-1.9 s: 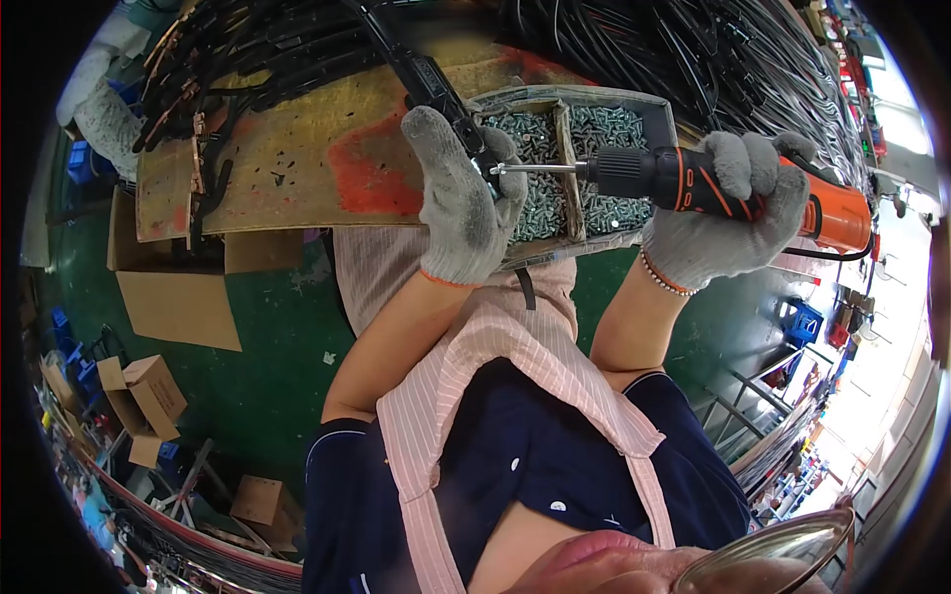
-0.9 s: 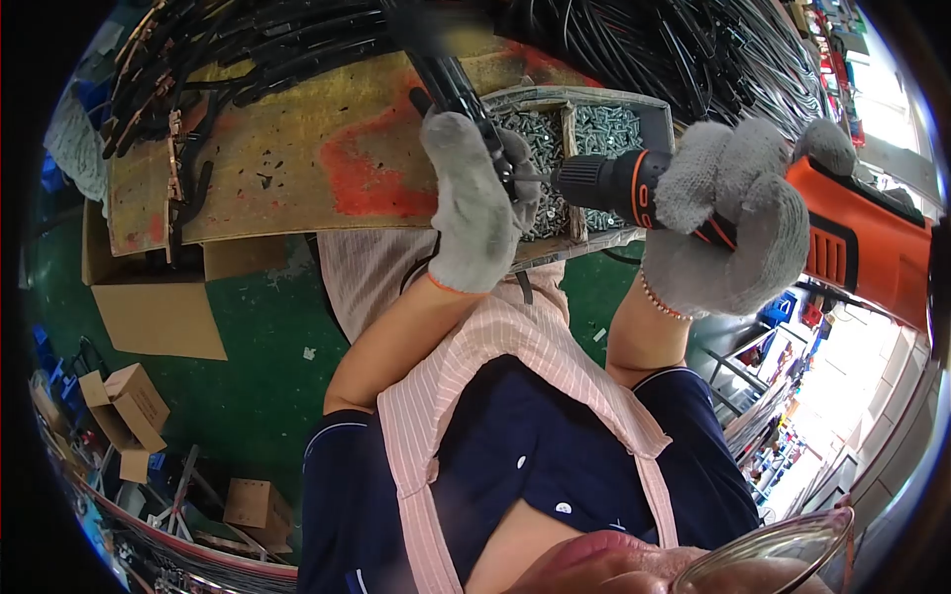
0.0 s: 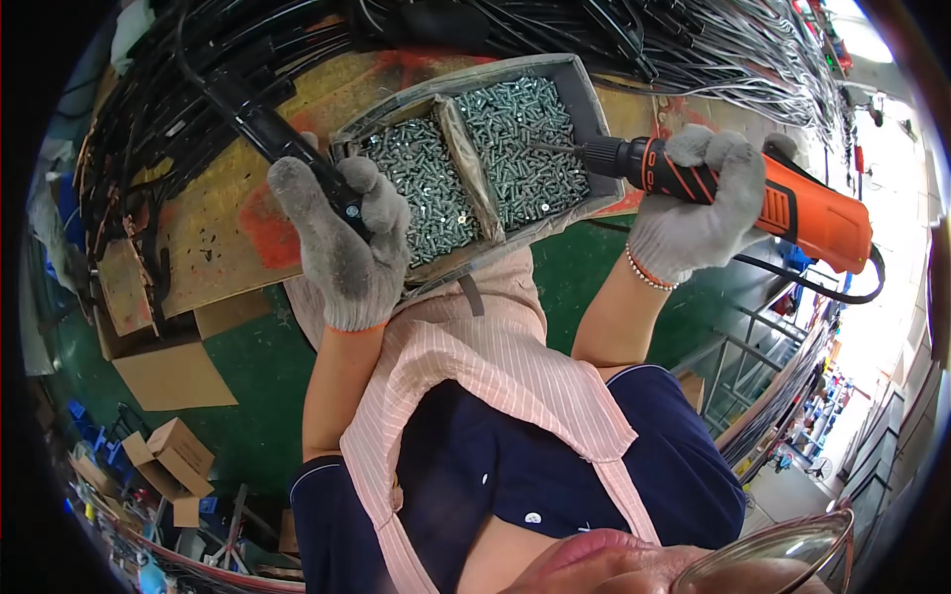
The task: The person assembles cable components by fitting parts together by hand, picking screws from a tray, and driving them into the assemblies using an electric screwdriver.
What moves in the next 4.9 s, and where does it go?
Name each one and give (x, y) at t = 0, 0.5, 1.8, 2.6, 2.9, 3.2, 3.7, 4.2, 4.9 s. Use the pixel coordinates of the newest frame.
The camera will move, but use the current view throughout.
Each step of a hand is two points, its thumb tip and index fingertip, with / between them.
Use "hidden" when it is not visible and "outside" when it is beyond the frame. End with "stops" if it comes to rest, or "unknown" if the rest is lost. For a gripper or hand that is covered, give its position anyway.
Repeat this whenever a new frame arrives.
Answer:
orange and black electric screwdriver: (724, 184) (734, 172) (728, 136) (480, 82) (248, 58) (168, 94) outside (789, 255) (570, 73)
black electrode holder with cable: (302, 160) (284, 126) (285, 132) (303, 129) (303, 126) (303, 125) (288, 130) hidden hidden
left hand: (279, 171)/(313, 134) (345, 161)/(330, 124) (374, 145)/(332, 132) (372, 143)/(324, 133) (369, 147)/(322, 132) (364, 150)/(325, 133) (360, 150)/(332, 136) unknown
right hand: (744, 155)/(735, 156) (729, 136)/(763, 136) (809, 122)/(803, 107) outside outside unknown

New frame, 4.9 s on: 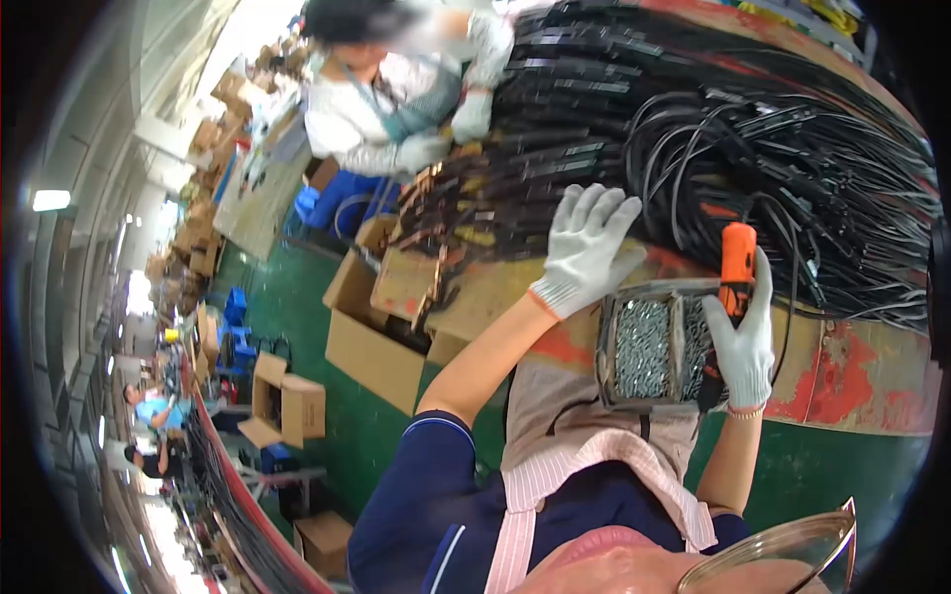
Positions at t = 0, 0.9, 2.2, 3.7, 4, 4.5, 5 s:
orange and black electric screwdriver: (733, 297) (701, 310) (701, 310) (701, 310) (701, 310) (712, 315) (757, 348)
black electrode holder with cable: (513, 249) (527, 251) (450, 316) (609, 326) (615, 289) (542, 280) (578, 280)
left hand: (635, 253)/(634, 206) (462, 268)/(451, 269) (418, 307)/(418, 289) (583, 307)/(571, 263) (610, 317)/(598, 273) (576, 291)/(568, 280) (597, 287)/(607, 307)
right hand: (723, 302)/(765, 255) (571, 180)/(562, 154) (486, 288)/(475, 274) (623, 208)/(609, 217) (620, 205)/(610, 208) (717, 322)/(748, 293) (796, 331)/(789, 281)

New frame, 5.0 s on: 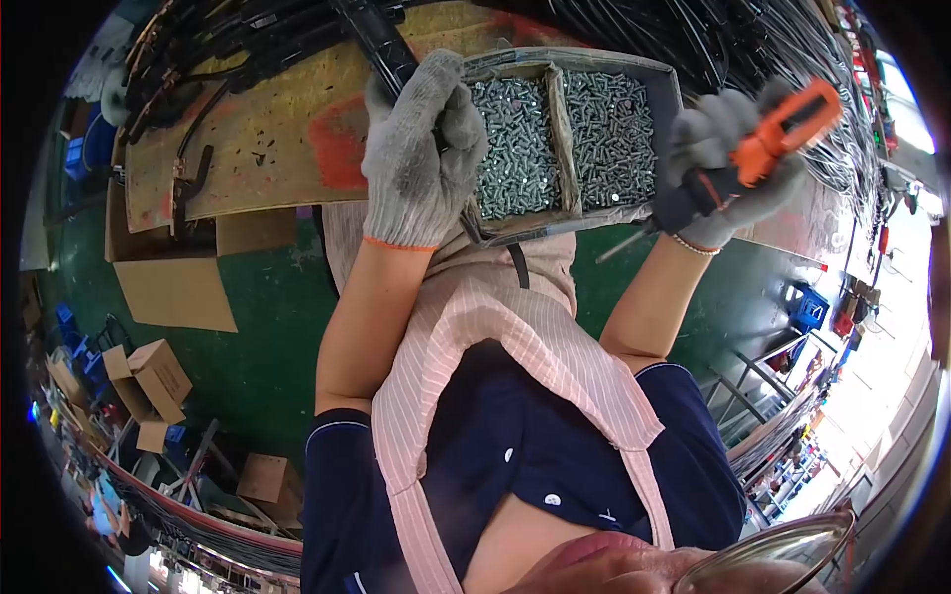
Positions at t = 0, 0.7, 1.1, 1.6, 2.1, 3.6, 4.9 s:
orange and black electric screwdriver: (743, 163) (703, 97) (742, 118) (738, 135) (736, 133) (751, 157) (788, 149)
black electrode holder with cable: (389, 59) (389, 54) (386, 34) (415, 56) (417, 55) (420, 66) (432, 62)
left hand: (434, 57)/(459, 87) (455, 61)/(438, 41) (445, 53)/(422, 51) (392, 76)/(494, 103) (396, 75)/(494, 100) (390, 80)/(479, 100) (397, 76)/(482, 103)
right hand: (786, 154)/(770, 87) (704, 69)/(724, 43) (780, 96)/(790, 75) (760, 106)/(784, 98) (759, 106)/(772, 98) (803, 147)/(823, 107) (818, 165)/(846, 53)

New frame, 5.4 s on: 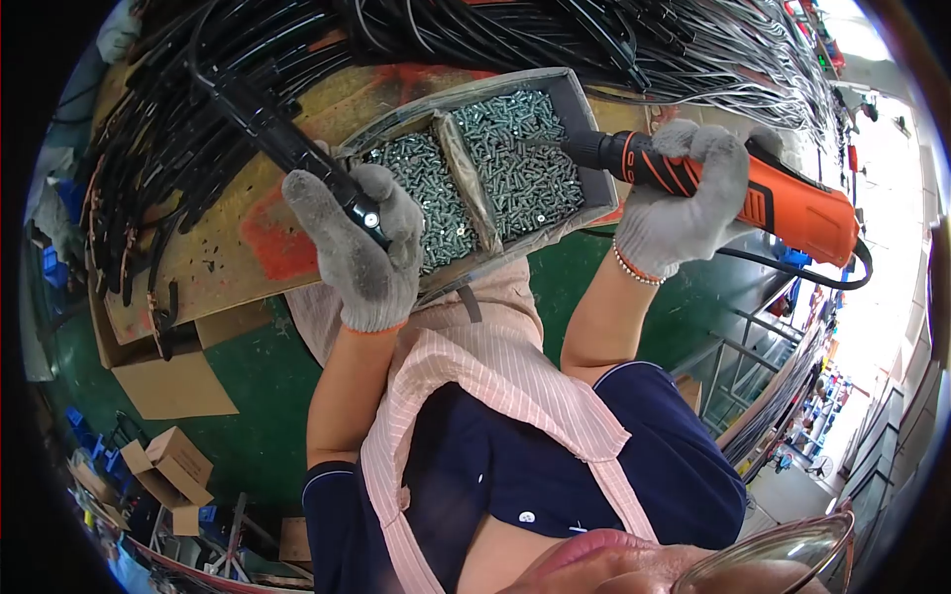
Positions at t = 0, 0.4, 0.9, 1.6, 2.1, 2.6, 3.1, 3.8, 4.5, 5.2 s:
orange and black electric screwdriver: (713, 178) (703, 163) (711, 159) (585, 86) (592, 89) (609, 93) (504, 72) (542, 32) (777, 240) (488, 112)
black electrode holder with cable: (302, 156) (304, 146) (299, 139) (301, 139) (306, 137) (310, 137) (316, 132) (300, 140) outside hidden
left hand: (294, 183)/(331, 140) (297, 177)/(339, 136) (370, 142)/(363, 145) (387, 156)/(336, 147) (389, 156)/(334, 149) (392, 157)/(336, 149) (383, 161)/(335, 148) (378, 160)/(331, 149) outside (190, 309)/(176, 299)
right hand: (725, 148)/(725, 140) (705, 132)/(728, 118) (766, 142)/(764, 138) (635, 28)/(631, 35) (646, 33)/(646, 26) (673, 15)/outside outside outside (817, 229)/(819, 206) (440, 80)/(462, 1)

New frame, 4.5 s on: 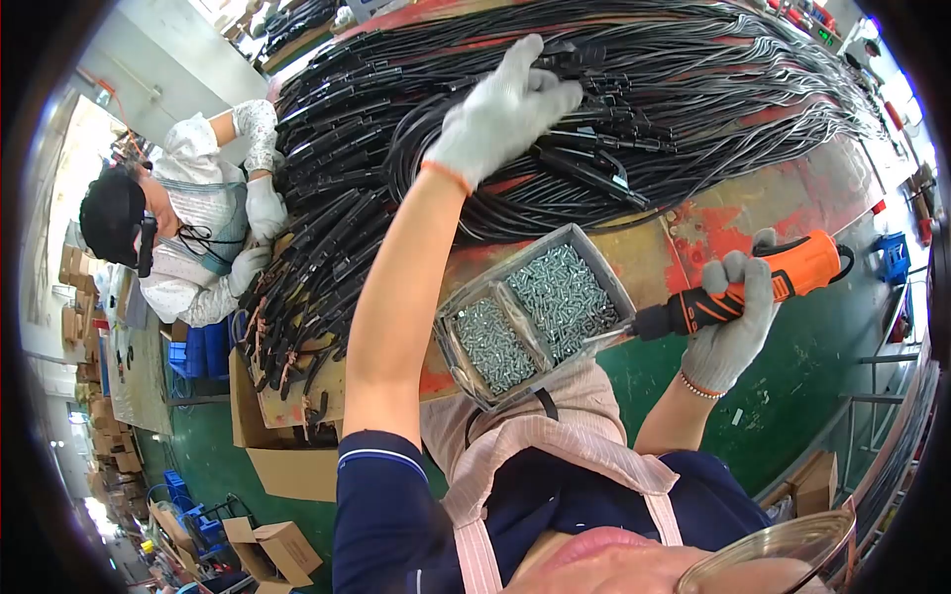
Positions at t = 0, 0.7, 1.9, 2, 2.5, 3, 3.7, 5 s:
orange and black electric screwdriver: (740, 288) (526, 271) (535, 274) stops
black electrode holder with cable: (355, 335) (355, 335) (329, 336) (335, 342) (334, 350) (334, 350) (334, 350) (356, 346)
left hand: (572, 97)/(538, 64) (339, 406)/(329, 398) (276, 429)/(266, 418) (281, 420)/(270, 410) (328, 411)/(317, 404) (405, 390)/(395, 380) (412, 387)/(407, 367) (315, 438)/(308, 435)
right hand: (755, 259)/(766, 234) (474, 270)/(464, 227) (381, 338)/(357, 316) (363, 326)/(348, 305) (383, 229)/(323, 229) (400, 270)/(360, 266) (371, 299)/(343, 286) (380, 331)/(362, 314)

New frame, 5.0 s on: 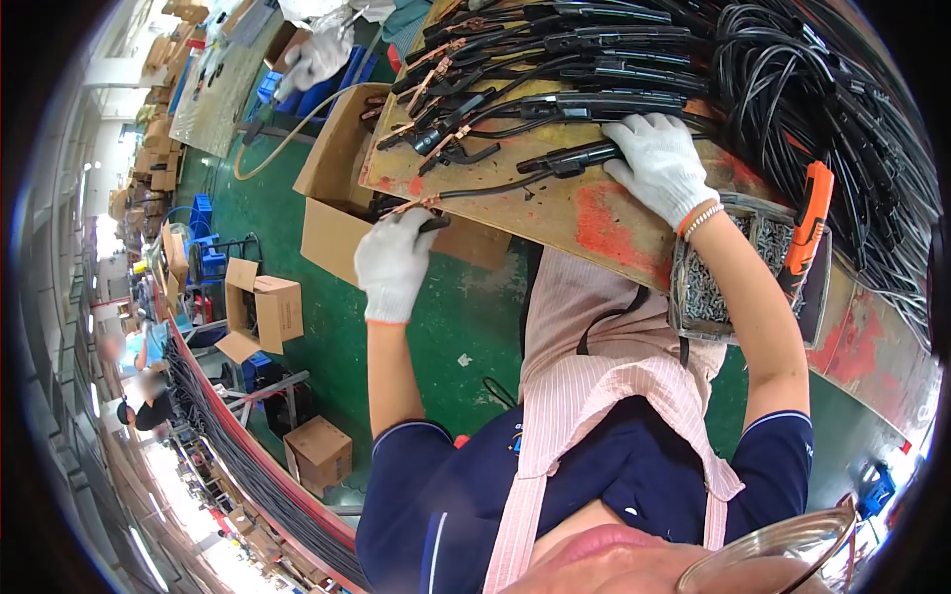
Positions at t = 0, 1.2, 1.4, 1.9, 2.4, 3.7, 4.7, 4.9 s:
orange and black electric screwdriver: (802, 245) (802, 245) (802, 245) (802, 245) (806, 249) (844, 293) (831, 272) (830, 274)
black electrode holder with cable: (572, 157) (665, 238) (689, 241) (738, 236) (629, 166) (699, 182) (699, 196) (697, 196)
left hand: (434, 229)/(426, 221) (585, 217)/(642, 233) (678, 200)/(682, 199) (729, 228)/(744, 194) (660, 184)/(666, 168) (737, 223)/(715, 190) (668, 183)/(724, 227) (662, 179)/(722, 224)
right hand: (614, 162)/(606, 131) (712, 147)/(702, 115) (813, 128)/(794, 145) (828, 120)/(825, 150) (802, 257)/(836, 231) (849, 268)/(879, 253) (864, 252)/(858, 260) (865, 253)/(859, 260)

